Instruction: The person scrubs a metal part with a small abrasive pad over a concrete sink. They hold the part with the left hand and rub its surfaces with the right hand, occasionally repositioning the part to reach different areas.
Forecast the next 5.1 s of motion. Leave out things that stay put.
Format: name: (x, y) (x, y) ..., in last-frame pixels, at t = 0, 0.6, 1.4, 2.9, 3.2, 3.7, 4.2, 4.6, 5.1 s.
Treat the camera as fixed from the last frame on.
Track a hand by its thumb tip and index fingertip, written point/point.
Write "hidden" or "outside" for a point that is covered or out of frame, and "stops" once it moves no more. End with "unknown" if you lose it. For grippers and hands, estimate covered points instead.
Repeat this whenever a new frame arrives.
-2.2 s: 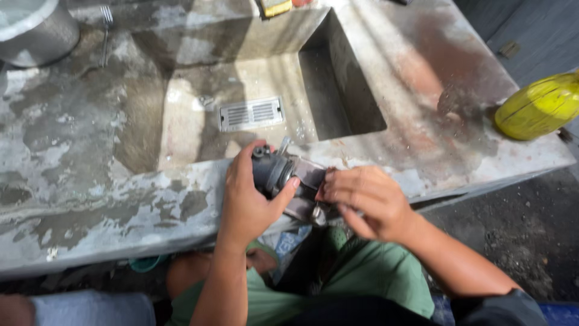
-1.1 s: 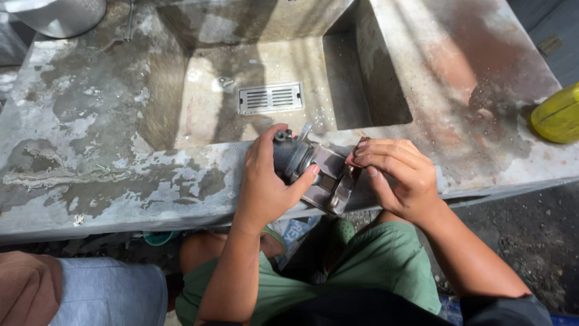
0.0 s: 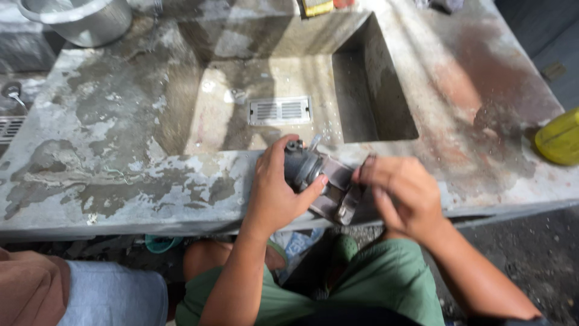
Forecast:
small reddish abrasive pad: (362, 170) (352, 190) (353, 188) (355, 182) (366, 168) (353, 180) (352, 178) (350, 181) (347, 190)
right hand: (379, 184)/(364, 177) (370, 198)/(360, 194) (370, 197)/(361, 193) (375, 189)/(364, 184) (381, 180)/(371, 173) (368, 192)/(361, 186) (370, 189)/(360, 181) (368, 190)/(359, 186) (366, 197)/(356, 194)

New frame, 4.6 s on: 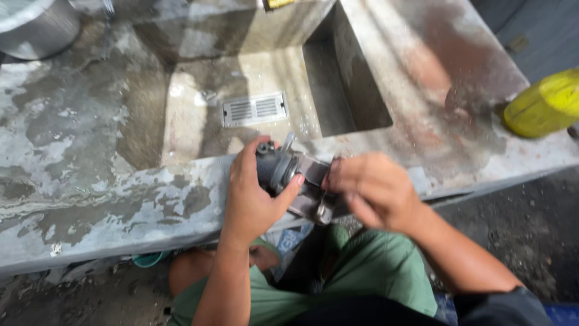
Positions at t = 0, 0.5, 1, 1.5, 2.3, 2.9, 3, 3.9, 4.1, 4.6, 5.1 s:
small reddish abrasive pad: (329, 177) (328, 186) (327, 187) (330, 189) (337, 166) (331, 179) (333, 174) (329, 183) (328, 186) (336, 172) (336, 174)

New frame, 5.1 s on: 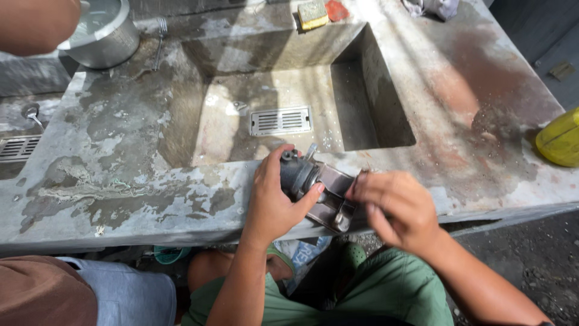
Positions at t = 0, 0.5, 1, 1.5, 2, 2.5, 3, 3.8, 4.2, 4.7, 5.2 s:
small reddish abrasive pad: (355, 187) (363, 176) (357, 191) (380, 171) (350, 182) (346, 185) (349, 181) (350, 184) (354, 175) (352, 178) (354, 168)
right hand: (372, 200)/(362, 193) (376, 190)/(370, 182) (372, 204)/(364, 197) (388, 182)/(379, 175) (363, 197)/(355, 185) (364, 195)/(352, 187) (377, 194)/(353, 188) (374, 199)/(357, 191) (364, 191)/(359, 183) (366, 196)/(357, 188) (370, 189)/(358, 176)

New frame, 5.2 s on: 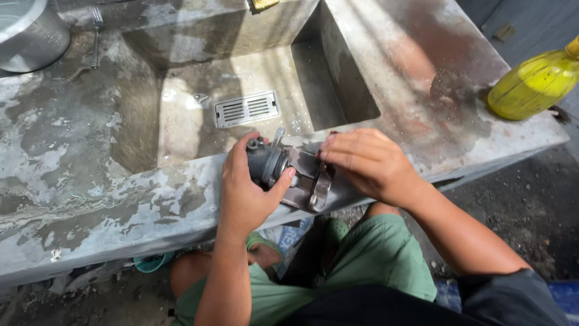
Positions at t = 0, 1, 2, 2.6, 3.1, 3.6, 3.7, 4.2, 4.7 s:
small reddish abrasive pad: (324, 148) (329, 150) (324, 161) (321, 164) (324, 166) (326, 161) (323, 162) (320, 162) (329, 148)
right hand: (343, 166)/(329, 155) (345, 156)/(334, 149) (347, 172)/(329, 166) (341, 179)/(326, 167) (342, 176)/(327, 169) (346, 177)/(329, 166) (344, 179)/(326, 167) (333, 179)/(320, 171) (347, 155)/(336, 149)

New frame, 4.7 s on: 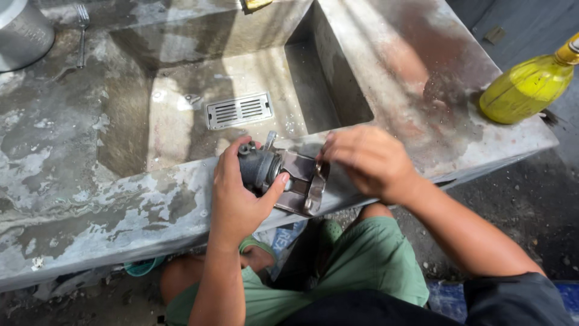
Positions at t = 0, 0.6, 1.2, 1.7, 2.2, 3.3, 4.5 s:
metal brake caliper: (279, 174) (277, 174) (279, 174) (276, 174) (277, 175) (279, 175) (270, 183)
small reddish abrasive pad: (322, 152) (322, 154) (331, 144) (317, 171) (323, 152) (330, 149) (329, 149)
left hand: (283, 178)/(248, 142) (285, 175)/(249, 139) (277, 187)/(247, 140) (276, 182)/(246, 136) (274, 185)/(247, 139) (279, 182)/(250, 135) (270, 191)/(242, 145)
right hand: (341, 160)/(330, 154) (336, 169)/(325, 160) (339, 153)/(334, 145) (339, 171)/(322, 169) (337, 165)/(327, 157) (343, 153)/(339, 150) (345, 157)/(338, 151)

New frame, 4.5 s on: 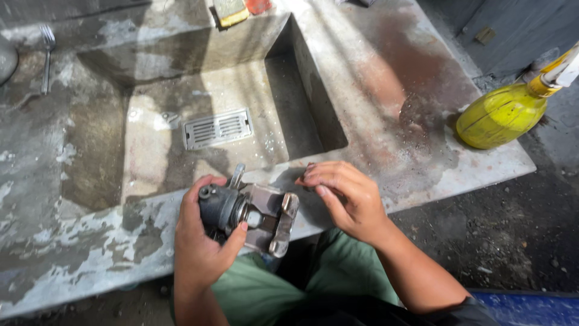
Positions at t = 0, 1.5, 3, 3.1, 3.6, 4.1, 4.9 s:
small reddish abrasive pad: (303, 178) (286, 212) (290, 195) (283, 213) (285, 213) (293, 202) (291, 190)
right hand: (320, 186)/(312, 181) (307, 223)/(291, 220) (304, 208)/(293, 206) (302, 224)/(290, 220) (302, 231)/(289, 227) (312, 211)/(303, 212) (307, 203)/(293, 199)

